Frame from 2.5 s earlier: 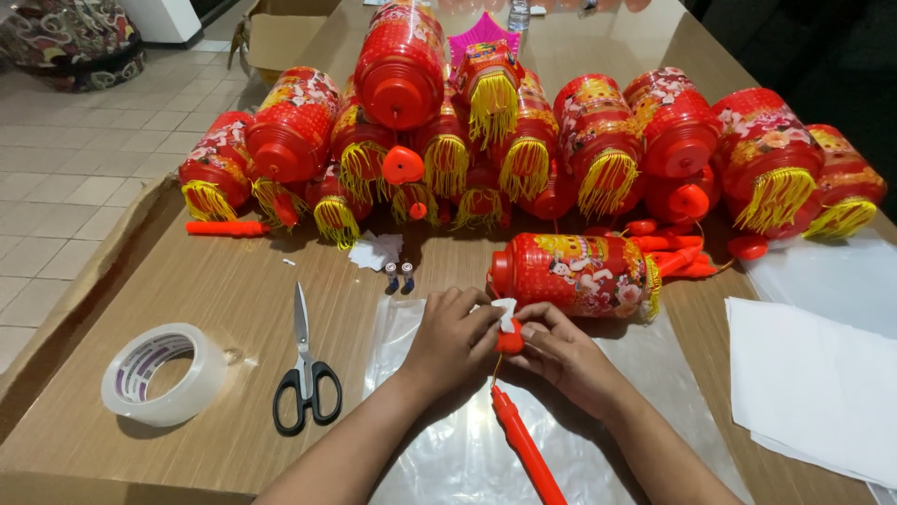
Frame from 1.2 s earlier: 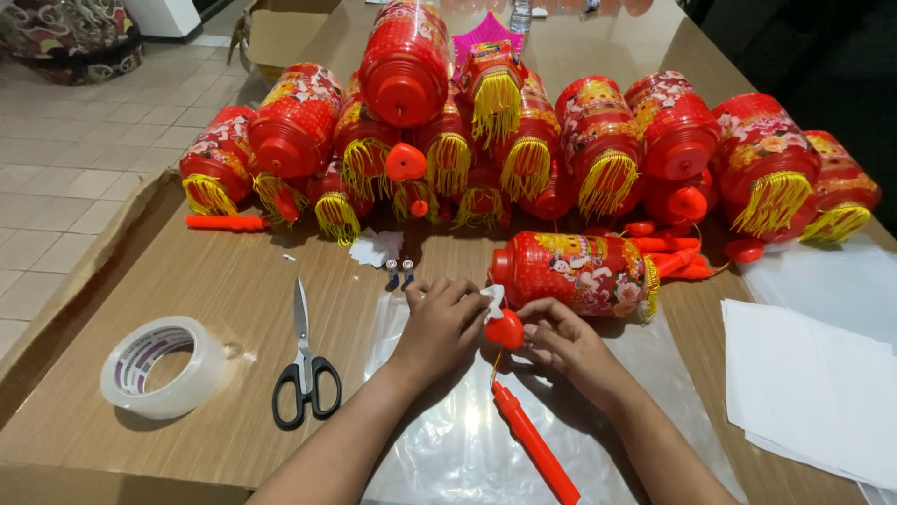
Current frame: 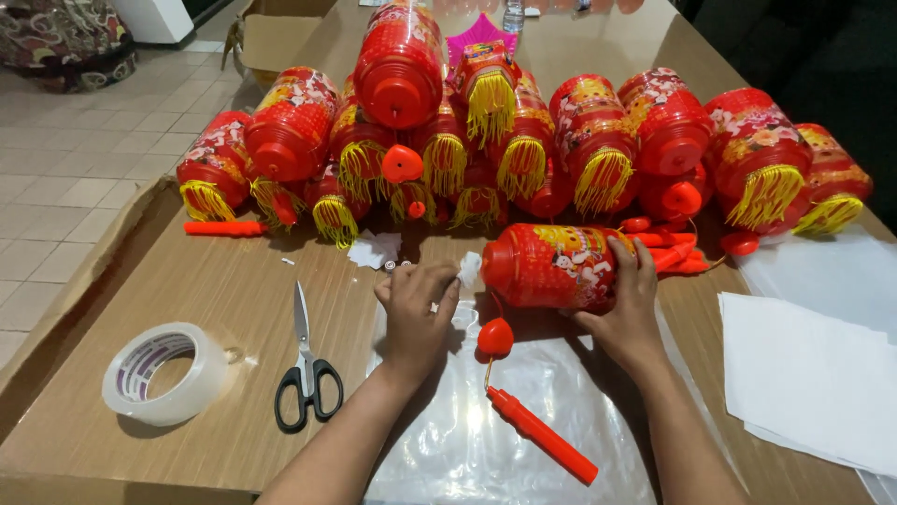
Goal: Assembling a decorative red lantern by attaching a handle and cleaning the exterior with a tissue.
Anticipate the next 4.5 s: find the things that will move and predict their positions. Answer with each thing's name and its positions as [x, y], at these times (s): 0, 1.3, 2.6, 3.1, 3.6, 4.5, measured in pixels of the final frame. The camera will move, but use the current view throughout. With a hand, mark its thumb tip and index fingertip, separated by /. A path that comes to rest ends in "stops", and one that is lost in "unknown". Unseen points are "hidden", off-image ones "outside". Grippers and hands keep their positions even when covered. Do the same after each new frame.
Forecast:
red lantern with yellow tassel: [555, 267] [540, 268] [520, 294] [516, 288] [526, 276] [522, 300]
crumpled white tissue: [468, 271] [460, 287] [450, 278] [447, 272] [475, 290] [506, 305]
red plastic stick handle on a string: [542, 435] [524, 413] [534, 401] [519, 380] [521, 374] [581, 385]
left hand: [459, 282]/[459, 275] [460, 280]/[466, 275] [455, 283]/[457, 274] [442, 271]/[447, 263] [475, 306]/[478, 296] [494, 330]/[496, 307]
right hand: [569, 313]/[611, 234] [560, 322]/[604, 239] [548, 335]/[564, 253] [535, 348]/[570, 249] [531, 347]/[568, 261] [564, 312]/[513, 322]

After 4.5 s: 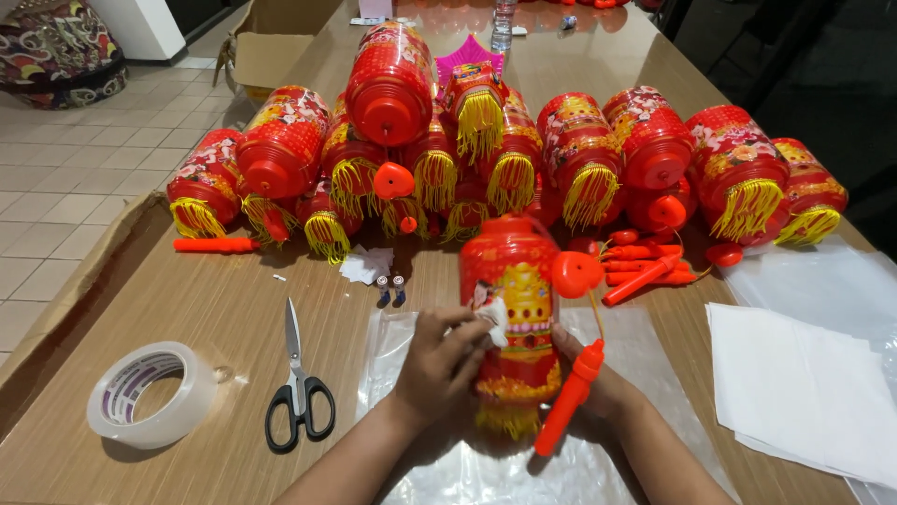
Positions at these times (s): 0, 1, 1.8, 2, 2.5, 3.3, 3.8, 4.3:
red lantern with yellow tassel: [510, 314] [509, 329] [515, 328] [502, 355] [516, 337] [499, 310] [501, 304] [494, 320]
crumpled white tissue: [493, 320] [492, 309] [516, 343] [466, 291] [519, 340] [503, 319] [514, 326] [447, 279]
red plastic stick handle on a string: [569, 398] [601, 331] [595, 329] [597, 308] stops
left hand: [482, 345]/[484, 322] [479, 329]/[485, 314] [500, 364]/[510, 346] [453, 308]/[462, 295] [505, 358]/[512, 337] [492, 338]/[502, 320] [501, 349]/[512, 327] [440, 300]/[446, 282]
right hand: [551, 326]/[502, 336] [548, 295]/[507, 319] [545, 293]/[506, 331] [513, 323]/[491, 365] [545, 318]/[507, 340] [537, 330]/[541, 297] [516, 356]/[541, 285] [504, 398]/[530, 301]

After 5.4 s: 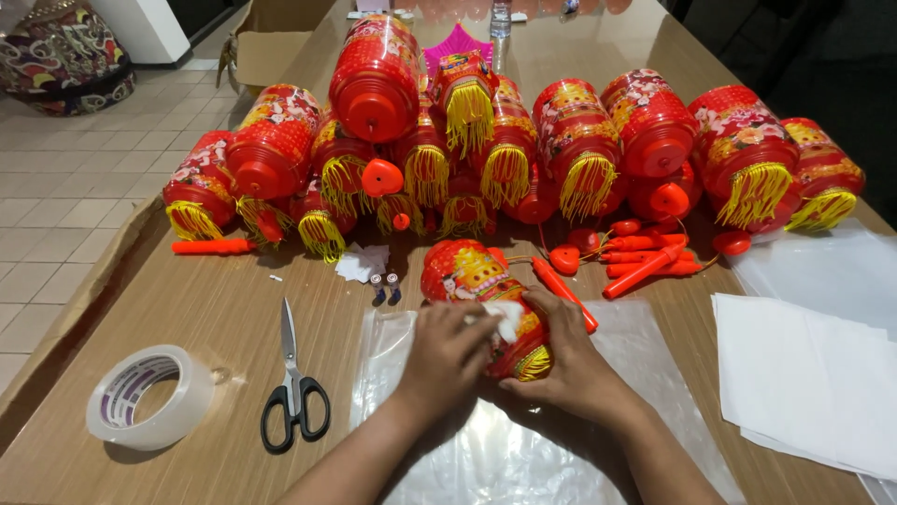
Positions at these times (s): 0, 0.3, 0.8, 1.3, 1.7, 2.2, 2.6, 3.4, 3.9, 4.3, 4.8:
crumpled white tissue: [505, 317] [435, 272] [509, 327] [451, 274] [496, 301] [463, 280] [497, 305] [486, 290] [466, 280] [489, 297] [498, 315]
left hand: [487, 338]/[500, 315] [428, 295]/[433, 269] [495, 349]/[510, 322] [439, 299]/[451, 276] [482, 332]/[492, 297] [459, 310]/[466, 280] [484, 333]/[497, 307] [467, 317]/[480, 288] [455, 306]/[468, 279] [473, 322]/[486, 296] [486, 339]/[497, 314]
right hand: [505, 389]/[524, 297] [497, 400]/[510, 307] [509, 373]/[536, 293] [501, 396]/[518, 300] [506, 382]/[521, 296] [498, 385]/[512, 287] [501, 379]/[526, 293] [501, 391]/[516, 304] [499, 390]/[500, 310] [500, 384]/[513, 296] [498, 386]/[521, 298]

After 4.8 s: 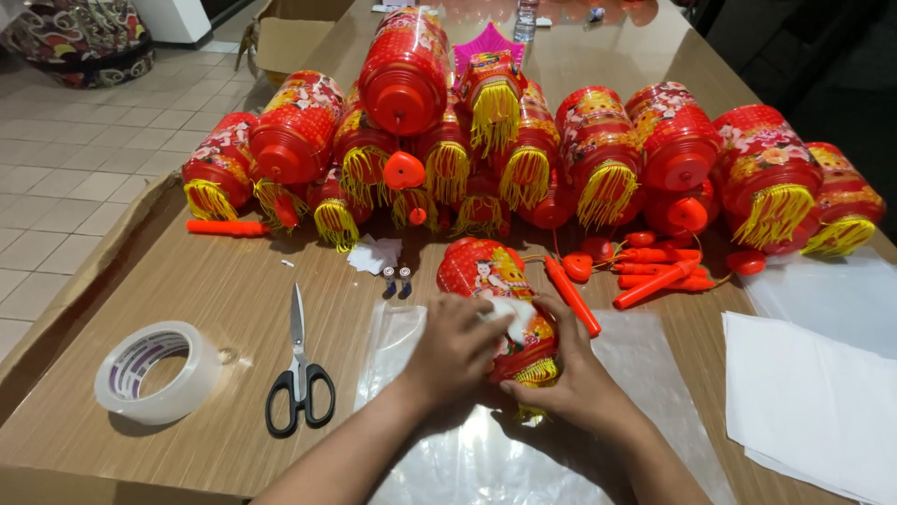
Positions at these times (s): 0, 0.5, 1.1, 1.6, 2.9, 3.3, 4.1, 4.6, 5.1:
crumpled white tissue: [512, 317] [449, 262] [480, 282] [482, 283] [506, 305] [519, 320] [486, 283] [477, 275] [505, 302]
left hand: [497, 340]/[510, 316] [439, 285]/[447, 260] [467, 305]/[478, 281] [464, 309]/[483, 283] [489, 330]/[507, 305] [500, 341]/[523, 322] [469, 309]/[486, 282] [466, 302]/[478, 274] [492, 330]/[506, 302]
right hand: [507, 388]/[535, 301] [496, 411]/[522, 312] [499, 402]/[520, 311] [496, 406]/[519, 312] [498, 399]/[525, 305] [505, 387]/[531, 304] stops

